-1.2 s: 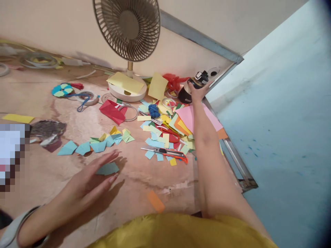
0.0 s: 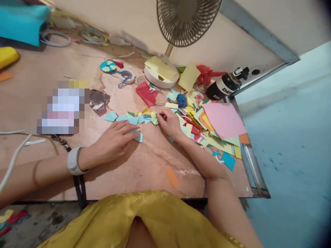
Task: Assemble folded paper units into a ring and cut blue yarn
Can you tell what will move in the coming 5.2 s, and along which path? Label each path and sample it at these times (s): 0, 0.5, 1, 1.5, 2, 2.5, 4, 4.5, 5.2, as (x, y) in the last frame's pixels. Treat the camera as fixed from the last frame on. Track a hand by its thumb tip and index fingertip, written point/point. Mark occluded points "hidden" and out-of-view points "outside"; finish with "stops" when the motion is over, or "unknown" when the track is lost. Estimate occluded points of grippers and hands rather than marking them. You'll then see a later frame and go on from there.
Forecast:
light blue folded paper ring segment: (138, 136) (138, 136) (138, 136) (137, 138) (138, 138) (133, 137) (132, 130) (132, 127) (137, 129)
light blue folded paper unit: (147, 118) (147, 118) (147, 118) (143, 133) (143, 135) (147, 128) (149, 124) (146, 128) (148, 129)
left hand: (131, 139)/(141, 137) (143, 136)/(144, 130) (134, 129)/(138, 126) (145, 130)/(139, 142) (138, 134)/(146, 124) (138, 140)/(138, 133) (138, 135)/(138, 133) (140, 131)/(137, 119) (136, 130)/(141, 128)
right hand: (157, 115)/(158, 119) (160, 115)/(158, 111) (150, 120)/(148, 114) (146, 139)/(140, 139) (142, 138)/(144, 139) (146, 129)/(150, 130) (149, 127)/(147, 121) (146, 132)/(144, 127) (148, 127)/(147, 125)

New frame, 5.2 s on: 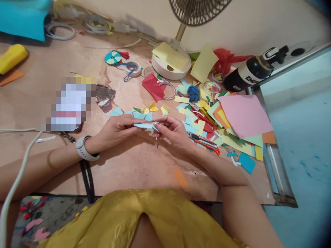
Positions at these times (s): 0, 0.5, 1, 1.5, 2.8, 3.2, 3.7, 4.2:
light blue folded paper ring segment: (143, 126) (140, 124) (139, 129) (138, 121) (139, 120) (139, 120) (138, 126) (139, 127)
light blue folded paper unit: (155, 127) (155, 121) (156, 122) (156, 121) (155, 125) (154, 125) (150, 129) (152, 130)
left hand: (141, 128)/(147, 125) (144, 125)/(146, 124) (143, 126)/(147, 123) (146, 127)/(143, 130) (144, 127)/(145, 129) (144, 128)/(145, 131) (145, 128)/(145, 136) (149, 127)/(148, 136)
right hand: (154, 125)/(153, 123) (156, 122)/(155, 117) (157, 122)/(156, 115) (156, 122)/(155, 117) (154, 126)/(155, 121) (155, 127)/(154, 122) (152, 129)/(149, 124) (154, 125)/(151, 126)

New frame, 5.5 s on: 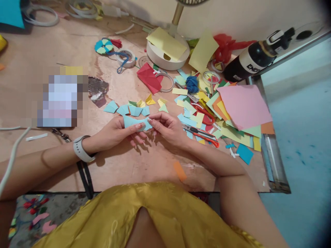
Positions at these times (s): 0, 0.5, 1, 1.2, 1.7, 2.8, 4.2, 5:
light blue folded paper unit: (145, 111) (145, 111) (145, 111) (145, 111) (145, 111) (145, 111) (151, 115) (147, 124)
left hand: (145, 127)/(147, 135) (146, 129)/(146, 137) (143, 120)/(146, 129) (146, 124)/(144, 136) (145, 123)/(142, 136) (145, 134)/(135, 143) (143, 128)/(145, 127) (141, 129)/(146, 124)
right hand: (149, 121)/(146, 119) (148, 124)/(146, 123) (150, 119)/(149, 118) (149, 121)/(148, 120) (147, 125)/(144, 114) (149, 110)/(148, 102) (151, 116)/(149, 113) (151, 126)/(147, 122)

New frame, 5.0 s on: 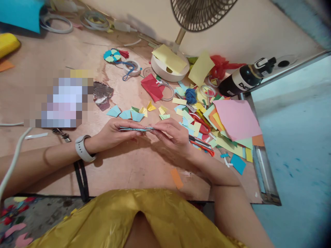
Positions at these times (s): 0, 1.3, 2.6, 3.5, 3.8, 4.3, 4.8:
left hand: (143, 134)/(148, 129) (144, 135)/(148, 132) (144, 134)/(146, 133) (143, 134)/(146, 133) (143, 135)/(146, 133) (142, 135)/(146, 133) (147, 135)/(146, 138)
right hand: (153, 132)/(150, 128) (154, 137)/(146, 134) (156, 140)/(144, 141) (155, 141)/(145, 141) (154, 142)/(144, 140) (152, 135)/(149, 131) (151, 128)/(145, 127)

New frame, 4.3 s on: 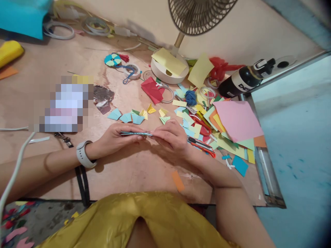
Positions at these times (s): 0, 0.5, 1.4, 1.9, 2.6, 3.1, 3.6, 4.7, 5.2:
light blue folded paper ring segment: (132, 134) (133, 134) (135, 130) (134, 130) (137, 137) (136, 144) (136, 135) (135, 139) (138, 136)
light blue folded paper unit: (142, 134) (143, 134) (145, 133) (144, 135) (147, 140) (146, 147) (147, 137) (143, 139) (147, 138)
light blue folded paper unit: (148, 134) (149, 133) (150, 131) (148, 132) (152, 140) (151, 148) (151, 135) (146, 137) (153, 138)
light blue folded paper unit: (137, 118) (137, 118) (137, 118) hidden hidden (137, 119) (149, 126) (147, 132) (161, 122)
left hand: (143, 138)/(147, 136) (147, 138)/(147, 141) (145, 131)/(146, 128) (147, 132)/(146, 122) (146, 142)/(146, 130) (145, 151)/(147, 146) (146, 137)/(145, 123) (144, 142)/(147, 141) (146, 142)/(146, 136)
right hand: (153, 138)/(149, 134) (151, 131)/(145, 130) (150, 128)/(148, 127) (149, 131)/(145, 124) (156, 125)/(150, 121) (137, 121)/(144, 120) (153, 128)/(156, 126) (146, 142)/(143, 131) (160, 124)/(156, 125)

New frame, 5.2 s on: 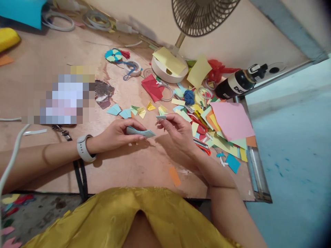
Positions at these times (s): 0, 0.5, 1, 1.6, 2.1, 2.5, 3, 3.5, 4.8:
light blue folded paper unit: (161, 118) (158, 130) (157, 130) (156, 130) (153, 131) (152, 131) (156, 131) stops
right hand: (160, 120)/(156, 121) (161, 134)/(154, 131) (160, 135)/(154, 133) (159, 135)/(155, 131) (161, 136)/(154, 134) (161, 135)/(154, 134) (160, 134)/(154, 131) stops

